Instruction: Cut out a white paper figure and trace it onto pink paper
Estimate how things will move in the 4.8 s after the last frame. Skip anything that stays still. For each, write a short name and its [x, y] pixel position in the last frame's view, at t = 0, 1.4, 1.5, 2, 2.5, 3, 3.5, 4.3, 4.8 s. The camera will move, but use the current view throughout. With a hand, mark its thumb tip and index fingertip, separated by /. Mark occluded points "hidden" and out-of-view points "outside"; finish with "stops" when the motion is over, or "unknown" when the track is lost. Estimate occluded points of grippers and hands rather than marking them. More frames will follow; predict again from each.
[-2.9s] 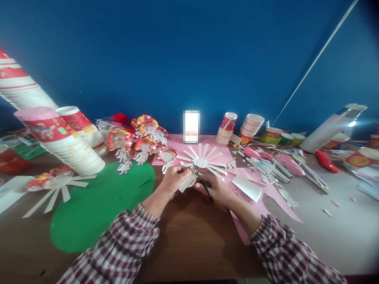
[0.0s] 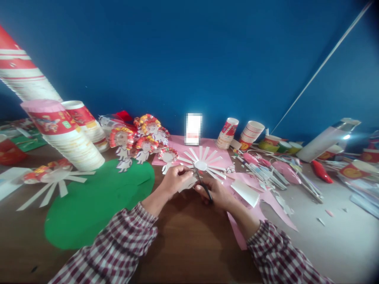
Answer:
black-handled scissors: [201, 183] [201, 183] [201, 183] [204, 179] [206, 179] [206, 179] [207, 178] [214, 173] [215, 172]
white paper figure: [189, 182] [189, 182] [189, 182] [188, 179] [185, 170] [184, 166] [184, 163] [195, 175] [203, 175]
left hand: [194, 172]/[194, 174] [193, 173]/[193, 174] [194, 173]/[193, 174] [192, 171]/[192, 173] [186, 170]/[188, 162] [185, 166]/[184, 161] [185, 167]/[182, 159] [194, 172]/[193, 165] [200, 174]/[198, 170]
right hand: [195, 188]/[197, 192] [195, 189]/[197, 193] [195, 189]/[197, 193] [198, 184]/[197, 187] [200, 182]/[197, 178] [200, 184]/[200, 174] [201, 181]/[201, 175] [206, 175]/[205, 170] [207, 175]/[207, 169]

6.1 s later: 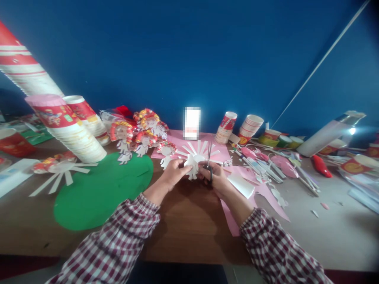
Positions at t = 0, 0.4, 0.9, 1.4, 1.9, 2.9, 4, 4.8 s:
black-handled scissors: [209, 166] [197, 173] [197, 175] stops
white paper figure: [192, 166] [183, 158] [184, 159] [185, 160] stops
left hand: [194, 166]/[194, 165] [184, 157]/[183, 158] [184, 159]/[185, 159] [185, 160]/[186, 161] [185, 161]/[185, 161] stops
right hand: [200, 168]/[199, 164] [193, 176]/[192, 178] [191, 180]/[188, 179] stops

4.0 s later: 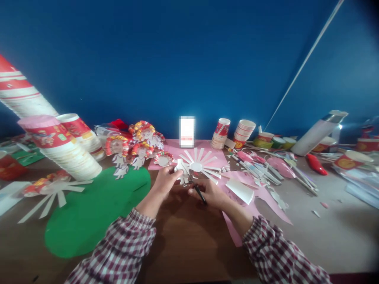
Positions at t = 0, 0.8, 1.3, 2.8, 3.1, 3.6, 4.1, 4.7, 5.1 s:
left hand: [183, 170]/[182, 174] [183, 171]/[182, 173] [182, 170]/[181, 174] [185, 170]/[184, 172] [185, 171]/[185, 172] [186, 172]/[185, 173] [187, 172]/[185, 173] [187, 173]/[186, 174] [180, 166]/[178, 165]

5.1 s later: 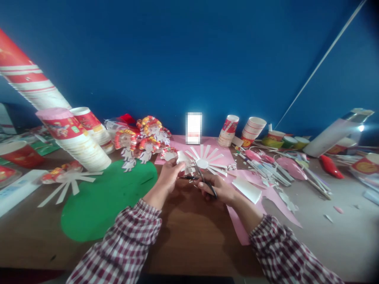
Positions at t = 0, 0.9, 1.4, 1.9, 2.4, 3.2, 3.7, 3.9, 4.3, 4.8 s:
white paper figure: [185, 162] [184, 163] [185, 162] [188, 168] [189, 167] [189, 169] [194, 173] stops
left hand: [187, 162]/[185, 161] [186, 161]/[186, 163] [184, 163]/[184, 167] [190, 165]/[189, 165] [189, 163]/[184, 161] [189, 163]/[189, 162] [195, 168]/[195, 167] stops

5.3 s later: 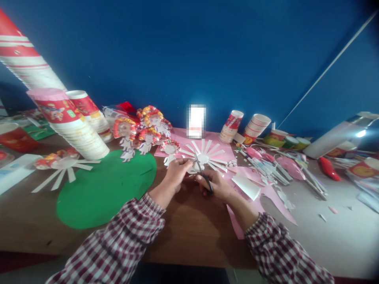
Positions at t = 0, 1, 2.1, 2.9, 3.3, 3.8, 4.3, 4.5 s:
black-handled scissors: [203, 174] [202, 174] [202, 174] [215, 170] [215, 166] [222, 157] stops
white paper figure: [195, 167] [195, 167] [194, 167] [183, 156] [181, 155] [183, 157] [196, 179] [198, 184]
left hand: [195, 161]/[196, 162] [195, 162]/[196, 163] [195, 160]/[194, 161] [183, 156]/[181, 151] [181, 153]/[177, 147] [184, 155]/[181, 150] [198, 173]/[201, 168] [200, 180]/[204, 172]
right hand: [197, 178]/[198, 184] [196, 178]/[201, 185] [196, 178]/[196, 181] [211, 171]/[217, 156] [213, 169]/[220, 160] [222, 163]/[224, 156] stops

